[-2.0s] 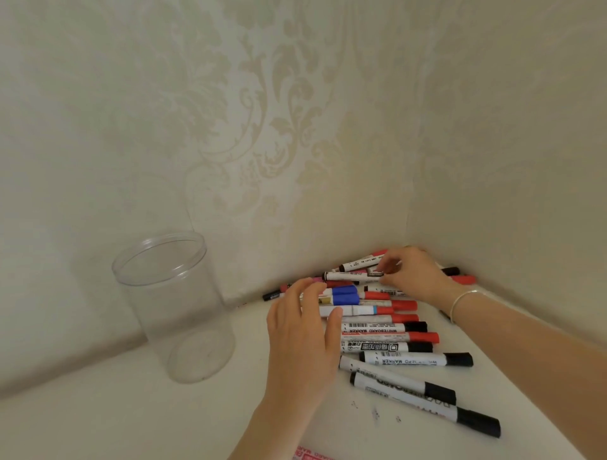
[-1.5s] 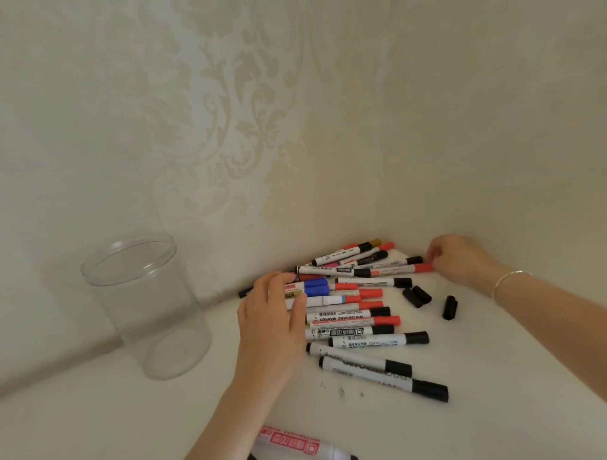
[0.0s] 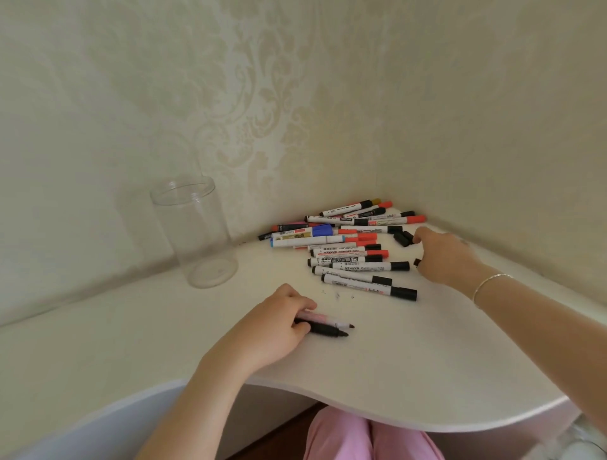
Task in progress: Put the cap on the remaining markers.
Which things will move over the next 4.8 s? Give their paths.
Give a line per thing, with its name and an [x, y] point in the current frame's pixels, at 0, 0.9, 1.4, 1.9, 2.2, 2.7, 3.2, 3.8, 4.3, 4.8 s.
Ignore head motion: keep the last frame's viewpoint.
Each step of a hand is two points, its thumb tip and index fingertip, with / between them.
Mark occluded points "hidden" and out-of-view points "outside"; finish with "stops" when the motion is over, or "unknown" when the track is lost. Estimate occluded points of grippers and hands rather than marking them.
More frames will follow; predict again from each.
all-black marker: [321, 328] [330, 284] [306, 252] [314, 256] [330, 236] [355, 159] [350, 151] [351, 155] [358, 164] [351, 161]
white marker with pink-red print: [322, 319] [320, 285] [319, 265] [324, 265] [338, 247] hidden hidden hidden [351, 165] [347, 151]
slim black cap with clip: [417, 262] [368, 236] [361, 214] [391, 224] [388, 206] [391, 137] [382, 122] [393, 135] [384, 135] [376, 135]
left hand: [310, 319]/[320, 302] [331, 288]/[325, 297] [331, 245]/[351, 242] [337, 250]/[351, 245] [352, 231]/[359, 224] [367, 152]/[372, 146] [362, 148]/[368, 130] [362, 150]/[367, 135] [359, 163]/[361, 162] [365, 161]/[367, 154]
right hand: [423, 258]/[419, 241] [367, 233]/[361, 222] [369, 214]/[366, 209] [399, 223]/[398, 217] [395, 205]/[394, 199] [402, 139]/[408, 131] [394, 131]/[398, 123] [405, 142]/[409, 134] [378, 225]/[380, 223] [390, 147]/[389, 143]

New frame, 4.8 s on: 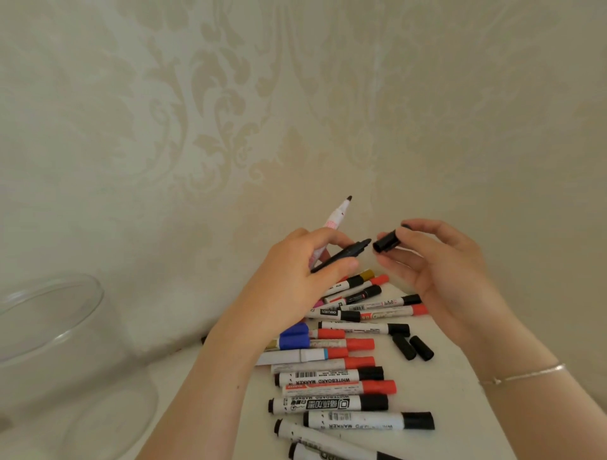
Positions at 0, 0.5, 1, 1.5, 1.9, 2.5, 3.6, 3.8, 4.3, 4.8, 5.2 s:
all-black marker: [338, 257] [345, 252] hidden hidden hidden [312, 254] [324, 267] [325, 260] [343, 268] [318, 320] [325, 329]
white marker with pink-red print: [331, 226] [330, 223] [332, 222] [323, 217] [326, 221] [321, 220] [338, 233] [337, 231] [340, 232] [305, 256] [333, 281]
slim black cap with clip: [388, 241] [393, 353] stops
matte black cap: [404, 347] [398, 304] [391, 257] [392, 240] [392, 230] [382, 235] [367, 257] [363, 256] [378, 255] [350, 312] [352, 324]
left hand: [361, 258]/[364, 246] [357, 252]/[351, 262] [365, 265]/[360, 252] [358, 257]/[353, 247] [359, 260]/[355, 251] [351, 254]/[348, 249] [361, 266]/[362, 253] [360, 267]/[359, 254] [368, 276]/[360, 260] [309, 263]/[327, 236] [333, 291]/[351, 240]
right hand: [398, 230]/[396, 222] [376, 320]/[376, 323] [390, 251]/[388, 245] [397, 228]/[392, 218] [400, 227]/[394, 213] [391, 229]/[381, 214] [372, 235]/[356, 247] [367, 238]/[352, 247] [354, 250]/[347, 258] [344, 318]/[338, 308] [407, 315]/[400, 314]

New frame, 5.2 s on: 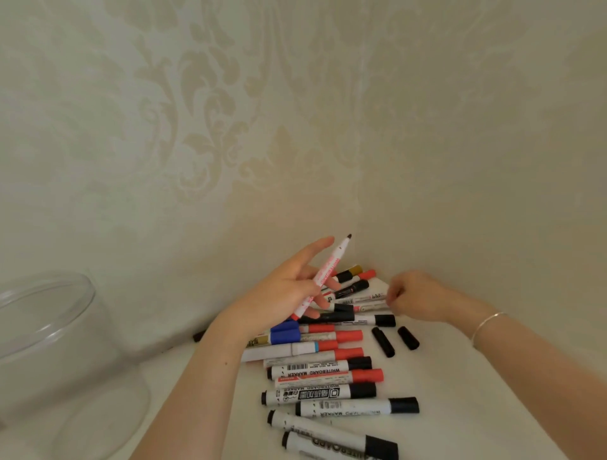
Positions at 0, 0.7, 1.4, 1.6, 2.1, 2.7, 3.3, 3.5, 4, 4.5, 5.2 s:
white marker with pink-red print: [322, 275] [316, 234] [298, 238] [297, 240] [309, 241] [311, 242] [329, 252] [337, 259] [323, 272] [261, 347] [346, 404]
slim black cap with clip: [383, 342] [383, 342] [383, 342] [383, 342] [383, 342] [383, 342] [383, 342] [383, 342] [383, 342] [381, 342] [421, 292]
wide black cap: [408, 338] [381, 208] [347, 216] [344, 223] [336, 230] [334, 230] [351, 243] [355, 248] [340, 259] [299, 317] [388, 397]
black-labelled marker with black cap: [319, 394] [319, 394] [319, 394] [319, 394] [319, 394] [319, 394] [319, 394] [319, 394] [319, 394] [319, 394] [303, 399]
left hand: [323, 285]/[339, 236] [323, 238]/[339, 218] [322, 243]/[337, 223] [321, 244]/[338, 229] [336, 244]/[335, 245] [338, 241]/[331, 235] [350, 250]/[349, 238] [359, 254]/[354, 243] [336, 266]/[344, 263] [284, 341]/[290, 319] [359, 397]/[371, 370]
right hand: [393, 307]/[387, 306] [383, 219]/[363, 204] [362, 227]/[347, 213] [358, 235]/[341, 220] [347, 238]/[335, 224] [336, 236]/[330, 234] [318, 232]/[290, 259] [322, 236]/[299, 258] [343, 234]/[337, 258] [379, 337]/[378, 328] [413, 292]/[409, 280]

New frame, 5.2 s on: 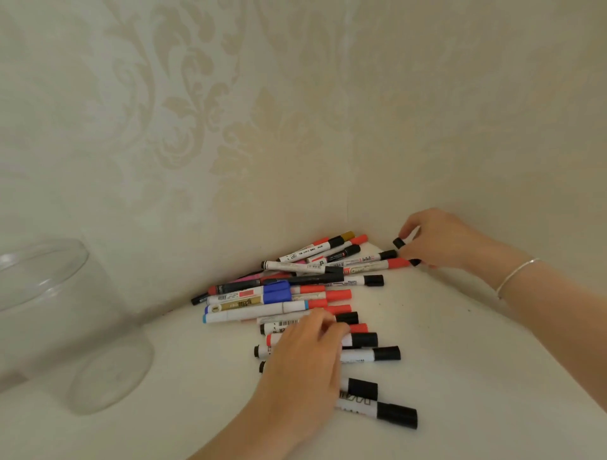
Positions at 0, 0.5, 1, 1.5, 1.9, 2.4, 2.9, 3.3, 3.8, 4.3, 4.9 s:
all-black marker: [302, 280] [302, 280] [302, 280] [302, 280] [323, 265] [309, 279] [311, 284] [331, 295] [310, 305] stops
white marker with pink-red print: [318, 340] [327, 333] [305, 348] [305, 348] [351, 381] stops
slim black cap with clip: [404, 249] [374, 246] [346, 242] [338, 234] [349, 232] [359, 236] [350, 253] [339, 252] [326, 250] [313, 247] [305, 249]
matte black cap: [333, 277] [333, 277] [333, 277] [333, 277] [336, 274] [335, 276] [340, 278] [365, 291] [342, 304] stops
wide black cap: [364, 340] [371, 330] [382, 341] [377, 329] [374, 336] [374, 336] [374, 336] [374, 336] [374, 336] hidden hidden
long whiteboard marker with black cap: [365, 407] [383, 376] [418, 398] [405, 423] [405, 423] [405, 423] [405, 423] [405, 423] hidden hidden hidden
white marker with black cap: [351, 386] [377, 363] [387, 368] [399, 374] [357, 386] [357, 386] [357, 386] [357, 386] [357, 386] [357, 386] hidden
white marker with black cap: [360, 355] [369, 349] [349, 371] stops
black-labelled marker with black cap: [289, 347] [274, 349] [291, 359] [282, 354] [302, 374] stops
red-labelled marker with red cap: [353, 329] [353, 329] [353, 329] [353, 329] [353, 329] [353, 329] [353, 329] [342, 347] [339, 368] stops
whiteboard marker with black cap: [299, 323] [299, 330] [300, 335] [304, 331] [341, 321] [341, 321] [341, 321] [348, 333] [338, 349] stops
white marker with light blue ends: [256, 311] [250, 317] [243, 330] [243, 330] [243, 330] [243, 330] [243, 330] [216, 367] [231, 364] [247, 360] [247, 360]
white marker with blue cap: [249, 302] [249, 302] [249, 302] [249, 302] [249, 302] [236, 318] [227, 331] [221, 339] [218, 346] [255, 338] [255, 338]
white marker with blue cap: [249, 294] [249, 294] [249, 294] [249, 294] [233, 283] [234, 293] [235, 303] [236, 310] [227, 316] [223, 316] [264, 317]
left hand: [344, 346]/[356, 323] [390, 334]/[358, 295] [426, 357]/[374, 320] [418, 336]/[375, 287] [340, 274]/[328, 254] [281, 274]/[285, 260] [300, 288]/[302, 273] [335, 316]/[325, 282] [316, 291]/[301, 290] [305, 282]/[291, 263] [252, 284]/[257, 284]
right hand: [399, 251]/[396, 241] [360, 257]/[356, 248] [346, 251]/[340, 241] [340, 242]/[334, 233] [351, 240]/[345, 230] [361, 239]/[354, 227] [359, 256]/[346, 247] [343, 249]/[331, 253] [330, 252]/[316, 249] [323, 250]/[312, 244] [316, 253]/[305, 241]

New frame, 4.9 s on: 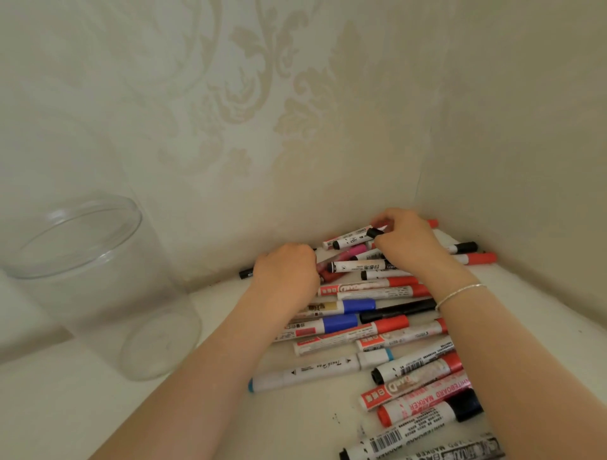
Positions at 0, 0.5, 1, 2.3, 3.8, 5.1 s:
slim black cap with clip: [375, 233] [364, 229] [356, 221] [365, 210] [354, 204] [389, 222]
thin black pen: [250, 272] [298, 262] [325, 234] [316, 216] [327, 213] [390, 242]
left hand: [306, 265]/[310, 265] [291, 255]/[288, 253] [327, 232]/[324, 226] [319, 218]/[318, 215] [344, 216]/[346, 221] [377, 251]/[379, 255]
right hand: [381, 237]/[368, 221] [359, 230]/[352, 223] [365, 216]/[360, 208] [367, 210]/[360, 193] [345, 198]/[337, 198] [435, 240]/[429, 238]

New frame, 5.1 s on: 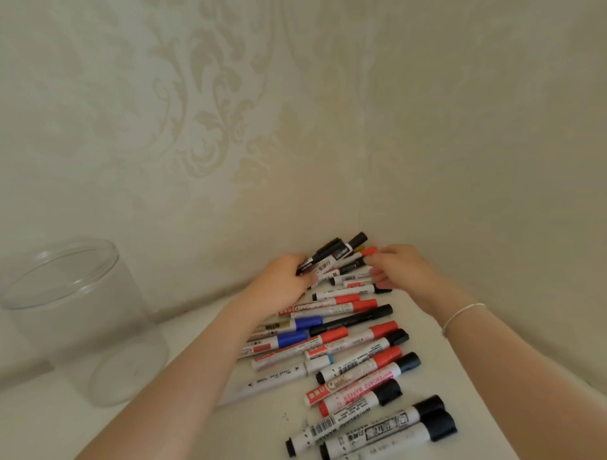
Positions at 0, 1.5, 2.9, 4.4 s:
bunch of white markers with black caps: [338, 254] [403, 283] [402, 285] [388, 271]
left hand: [320, 273]/[322, 276] [349, 293]/[340, 295] [368, 276]/[370, 259] [344, 276]/[345, 247]
right hand: [364, 260]/[362, 260] [396, 267]/[401, 259] [402, 269]/[404, 261] [392, 249]/[397, 248]

